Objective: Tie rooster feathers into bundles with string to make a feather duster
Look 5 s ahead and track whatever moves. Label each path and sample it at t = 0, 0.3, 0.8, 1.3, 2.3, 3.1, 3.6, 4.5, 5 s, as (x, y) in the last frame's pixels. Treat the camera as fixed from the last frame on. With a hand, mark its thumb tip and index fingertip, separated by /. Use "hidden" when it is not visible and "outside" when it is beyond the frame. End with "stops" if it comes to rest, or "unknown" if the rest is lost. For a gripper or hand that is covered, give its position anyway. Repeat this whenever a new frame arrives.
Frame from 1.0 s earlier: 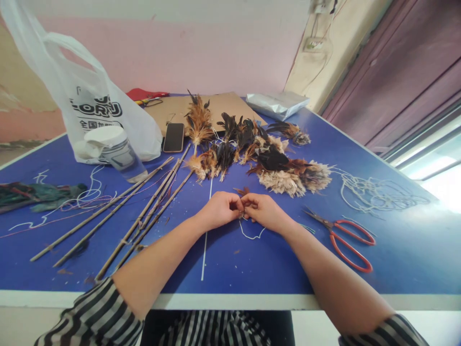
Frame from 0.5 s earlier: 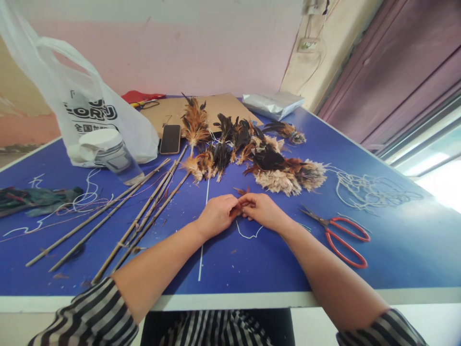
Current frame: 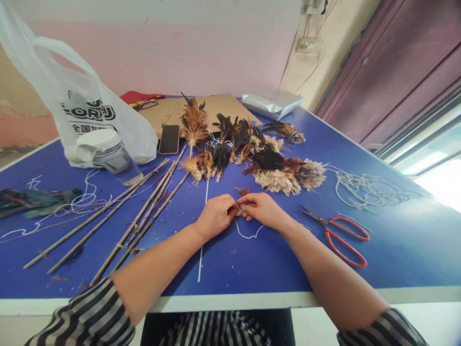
left hand: (235, 208)/(237, 213) (236, 209)/(238, 213) (236, 208)/(240, 210) (234, 208)/(236, 211) (229, 206)/(229, 208) stops
right hand: (243, 208)/(236, 205) (244, 210)/(238, 210) (244, 210)/(240, 207) (243, 210)/(238, 206) (253, 215)/(249, 216) (245, 216)/(243, 212) (246, 208)/(245, 212) (235, 211)/(241, 208) (236, 210)/(240, 205)

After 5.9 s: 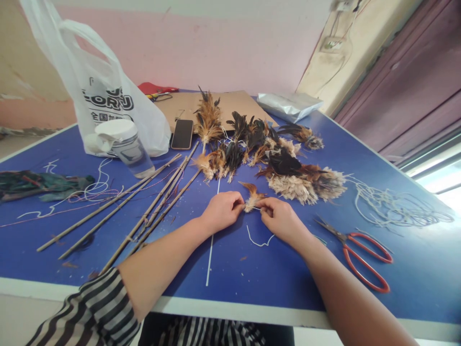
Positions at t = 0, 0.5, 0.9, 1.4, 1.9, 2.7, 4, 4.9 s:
small tied bundle of brown feathers: (251, 199) (251, 200) (251, 200) (252, 200) (261, 202) (217, 162) stops
bunch of orange and cream feathers: hidden hidden hidden hidden hidden (284, 185) (271, 177) (251, 192)
left hand: (243, 206)/(243, 208) (243, 206)/(242, 207) (240, 207)/(239, 209) (242, 206)/(239, 207) (252, 211)/(248, 211) (216, 172)/(214, 168) (249, 199)/(252, 197) (253, 196)/(250, 201)
right hand: (265, 211)/(256, 207) (260, 210)/(257, 213) (262, 211)/(262, 216) (259, 216)/(258, 217) (269, 219)/(264, 220) (291, 191)/(287, 190) (270, 190)/(272, 195) (253, 203)/(254, 213)

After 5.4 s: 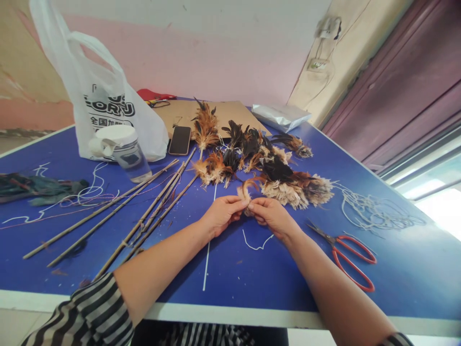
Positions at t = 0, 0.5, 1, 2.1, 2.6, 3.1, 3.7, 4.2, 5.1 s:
bunch of orange and cream feathers: (246, 194) (244, 192) (243, 189) (248, 199) (235, 182) (248, 198) (249, 202) (228, 180) (249, 205)
left hand: (250, 203)/(249, 205) (242, 199)/(242, 200) (243, 200)/(244, 201) (246, 204)/(244, 204) (228, 190)/(229, 188) (246, 207)/(246, 206) (253, 216)/(249, 217) (233, 193)/(234, 193) (256, 216)/(254, 219)
right hand: (247, 205)/(248, 211) (248, 220)/(244, 198) (251, 211)/(248, 213) (255, 203)/(250, 198) (264, 196)/(265, 198) (257, 201)/(256, 203) (256, 203)/(252, 198) (268, 198)/(269, 201) (251, 209)/(253, 213)

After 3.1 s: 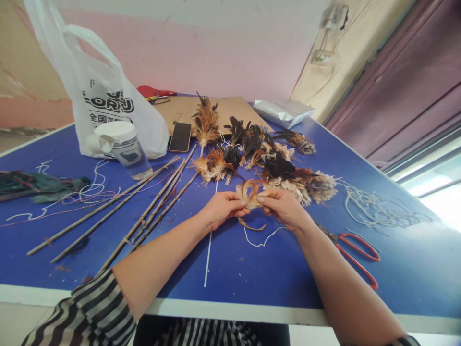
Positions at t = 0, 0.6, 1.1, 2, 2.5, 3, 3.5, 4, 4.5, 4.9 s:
bunch of orange and cream feathers: (249, 195) (251, 199) (229, 177) (250, 202) (244, 188) (251, 191) (239, 184) (242, 188) (251, 190) (252, 194)
left hand: (247, 204)/(247, 203) (254, 213)/(251, 214) (235, 190)/(235, 190) (257, 213)/(255, 216) (246, 199)/(245, 203) (254, 205)/(253, 210) (246, 197)/(248, 198) (248, 201)/(254, 202) (256, 208)/(255, 216) (255, 213)/(253, 218)
right hand: (258, 198)/(258, 200) (257, 200)/(253, 195) (270, 195)/(271, 198) (252, 206)/(254, 210) (270, 186)/(270, 185) (252, 199)/(253, 201) (252, 196)/(256, 188) (248, 202)/(252, 193) (250, 203)/(248, 201) (245, 203)/(249, 207)

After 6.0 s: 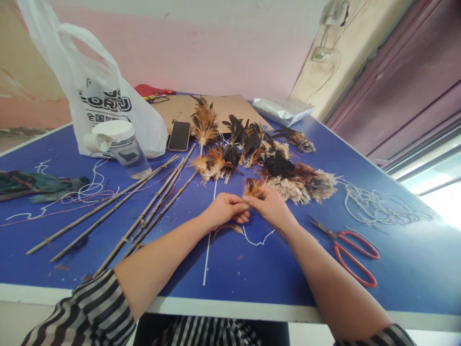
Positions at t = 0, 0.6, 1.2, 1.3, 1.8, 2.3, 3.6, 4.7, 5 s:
bunch of orange and cream feathers: (253, 190) (237, 181) (238, 182) (238, 182) (230, 178) (238, 183) (238, 185) (230, 180) (231, 180)
left hand: (254, 206)/(251, 212) (242, 192)/(243, 195) (242, 194)/(243, 195) (242, 194)/(243, 196) (236, 189)/(238, 188) (244, 197)/(243, 197) (242, 195)/(245, 196) (237, 192)/(240, 193) (238, 192)/(240, 193)
right hand: (246, 196)/(246, 199) (234, 233)/(234, 233) (190, 293)/(191, 294) (197, 280)/(196, 289) (242, 200)/(244, 197) (237, 204)/(233, 202) (240, 202)/(245, 189) (267, 186)/(269, 190) (268, 186)/(267, 190)

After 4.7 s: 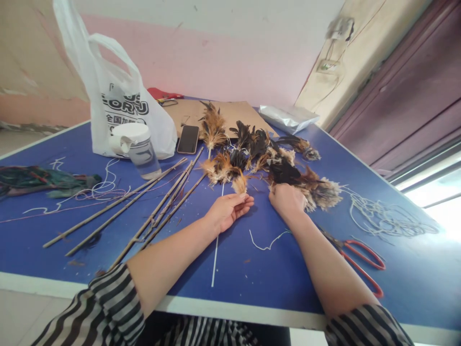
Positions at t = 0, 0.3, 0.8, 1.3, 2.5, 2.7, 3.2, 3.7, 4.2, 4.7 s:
bunch of orange and cream feathers: (240, 185) (240, 184) (247, 176) (254, 180) (255, 177) (255, 179) (252, 177) (257, 178) (258, 180) (265, 188)
left hand: (246, 196)/(249, 198) (247, 196)/(249, 197) (253, 187)/(255, 188) (259, 191)/(260, 191) (260, 190)/(262, 190) (261, 191)/(263, 190) (258, 190)/(259, 189) (261, 191)/(264, 190) (263, 192)/(263, 193) (267, 201)/(268, 206)
right hand: (274, 192)/(275, 195) (275, 192)/(274, 196) (273, 187)/(277, 195) (262, 190)/(261, 195) (275, 184)/(273, 182) (269, 187)/(266, 184) (263, 195)/(257, 186) (268, 189)/(267, 191) (264, 196)/(260, 197) (264, 194)/(262, 198)

